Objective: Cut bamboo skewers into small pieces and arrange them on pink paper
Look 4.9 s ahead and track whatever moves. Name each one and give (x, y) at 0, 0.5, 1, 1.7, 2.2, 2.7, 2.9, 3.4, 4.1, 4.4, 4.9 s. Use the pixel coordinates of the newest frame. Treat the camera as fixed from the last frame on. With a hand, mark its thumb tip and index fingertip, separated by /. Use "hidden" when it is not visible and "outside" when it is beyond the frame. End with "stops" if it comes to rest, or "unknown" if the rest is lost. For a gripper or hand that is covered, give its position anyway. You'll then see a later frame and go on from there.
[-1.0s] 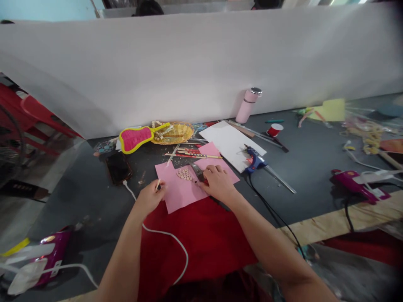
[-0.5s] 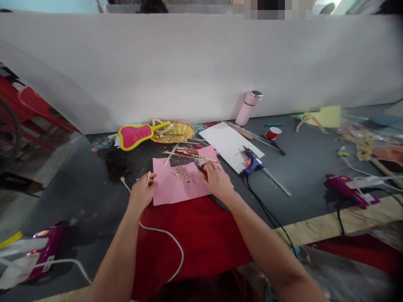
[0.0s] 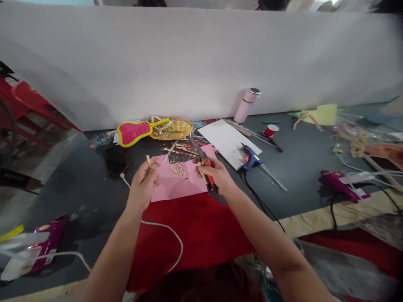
red-handled pruning shears: (205, 165) (190, 174) (185, 181) (205, 162) (206, 163) stops
short bamboo skewer: (156, 174) (166, 174) (164, 171) (165, 174) (166, 170) (171, 174) (174, 173) (161, 167) (166, 169) (164, 168) (170, 171)
pink paper sheet: (178, 180) (178, 180) (178, 180) (178, 180) (178, 180) (178, 180) (178, 180) (175, 171) stops
right hand: (199, 168)/(196, 162) (192, 186)/(190, 182) (195, 190)/(187, 185) (204, 170)/(204, 170) (207, 171)/(209, 171) (195, 173)/(190, 170) (192, 176)/(188, 173) (180, 187)/(180, 180) (187, 166)/(186, 166) (188, 169)/(187, 170) (185, 173)/(184, 174)

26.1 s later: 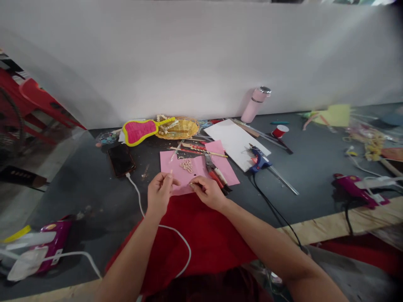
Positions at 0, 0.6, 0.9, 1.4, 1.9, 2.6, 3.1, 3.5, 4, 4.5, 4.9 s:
red-handled pruning shears: (212, 169) (212, 169) (212, 169) (213, 170) (211, 162) (191, 182) (191, 183) (191, 184) (192, 187) stops
short bamboo skewer: (171, 174) (164, 168) (164, 165) (166, 165) (168, 166) (168, 171) (171, 173) (173, 175) (173, 179) stops
left hand: (170, 174)/(173, 179) (163, 172)/(165, 176) (165, 172)/(167, 175) (167, 173)/(168, 176) (167, 173)/(169, 176) (168, 173)/(172, 176) (172, 176)/(176, 179) (174, 178)/(177, 179) (179, 183)/(179, 183) (176, 183)/(180, 185) (178, 182)/(179, 190)
right hand: (193, 186)/(189, 186) (191, 161)/(190, 162) (206, 160)/(204, 160) (214, 174)/(215, 176) (210, 180)/(211, 171) (212, 197)/(199, 191) (211, 197)/(197, 192) (211, 197)/(197, 190) (209, 197)/(194, 178) (208, 198)/(194, 183) (209, 197)/(195, 180)

